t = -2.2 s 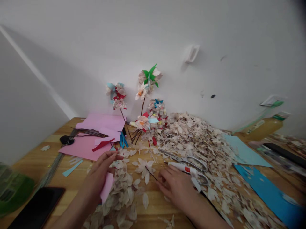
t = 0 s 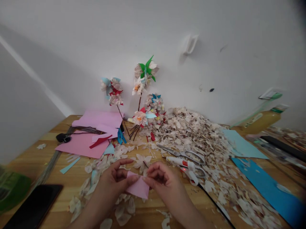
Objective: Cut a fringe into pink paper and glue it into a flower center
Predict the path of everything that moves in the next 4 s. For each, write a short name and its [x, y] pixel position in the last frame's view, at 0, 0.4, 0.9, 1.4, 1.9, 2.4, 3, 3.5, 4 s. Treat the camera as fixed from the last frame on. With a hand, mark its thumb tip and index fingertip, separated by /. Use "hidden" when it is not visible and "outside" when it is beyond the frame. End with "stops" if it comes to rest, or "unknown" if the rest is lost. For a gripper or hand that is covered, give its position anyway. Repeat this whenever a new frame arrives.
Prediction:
small pink paper piece: [138, 186] [138, 184] [140, 184] [142, 180] [141, 177] [142, 172] [143, 166] [136, 169] [121, 156]
left hand: [140, 175]/[133, 162] [136, 170]/[134, 160] [135, 171]/[131, 162] [137, 173]/[130, 163] [136, 171]/[125, 162] [130, 166]/[122, 158] [139, 170]/[140, 163] [138, 166]/[136, 165] [125, 156]/[123, 150]
right hand: [144, 178]/[147, 175] [145, 176]/[148, 174] [145, 176]/[149, 175] [148, 172]/[151, 170] [148, 170]/[152, 170] [150, 166]/[153, 166] [154, 162]/[157, 162] [160, 162]/[162, 158] [201, 166]/[194, 159]

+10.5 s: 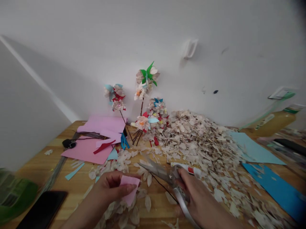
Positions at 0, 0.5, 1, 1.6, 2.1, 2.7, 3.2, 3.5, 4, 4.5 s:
small pink paper piece: [130, 190] [129, 194] [131, 198] [131, 199] [131, 199] [131, 199] [131, 193] [131, 195] stops
silver scissors: [169, 179] [163, 191] [162, 193] [162, 194] stops
left hand: [135, 184]/[136, 180] [135, 193]/[135, 188] [137, 197]/[129, 199] [140, 196]/[132, 197] [140, 196]/[141, 189] [140, 195]/[141, 187] [140, 194]/[140, 186] [139, 198]/[139, 190] [140, 197]/[142, 187] [139, 196]/[140, 187]
right hand: [178, 196]/[173, 181] [180, 221]/[168, 186] [181, 224]/[171, 195] [180, 221]/[174, 199] [180, 222]/[179, 202] [181, 222]/[179, 201] [186, 223]/[172, 196] [188, 223]/[174, 198] [183, 220]/[177, 200] [182, 221]/[180, 201]

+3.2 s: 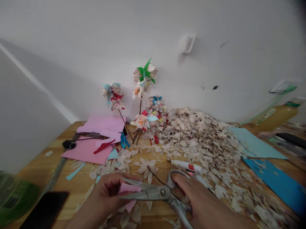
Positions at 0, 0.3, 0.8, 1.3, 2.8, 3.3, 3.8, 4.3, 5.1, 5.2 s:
right hand: [187, 220]/[173, 194] [190, 220]/[175, 196] [184, 218]/[177, 198] [183, 218]/[180, 198] [185, 217]/[179, 198] [184, 215]/[177, 197] [186, 219]/[175, 197] [186, 216]/[179, 199] [186, 218]/[175, 194] [184, 220]/[175, 193]

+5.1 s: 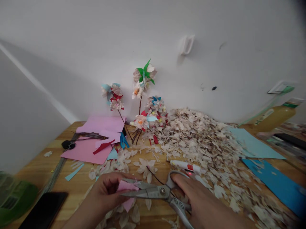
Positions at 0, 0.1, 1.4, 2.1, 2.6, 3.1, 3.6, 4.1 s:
right hand: [185, 218]/[174, 193] [183, 220]/[174, 193] [182, 219]/[175, 198] [181, 220]/[179, 199] outside/[172, 192] [182, 224]/[175, 198] [183, 222]/[180, 199] outside/[174, 194]

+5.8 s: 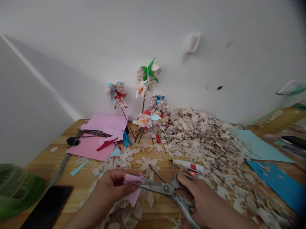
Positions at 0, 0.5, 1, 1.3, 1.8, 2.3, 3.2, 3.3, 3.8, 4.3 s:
right hand: outside/[181, 196] outside/[175, 187] outside/[176, 190] outside/[175, 191] outside/[177, 195] outside/[177, 195] outside/[174, 189] outside/[174, 191] outside/[178, 196] outside/[174, 192]

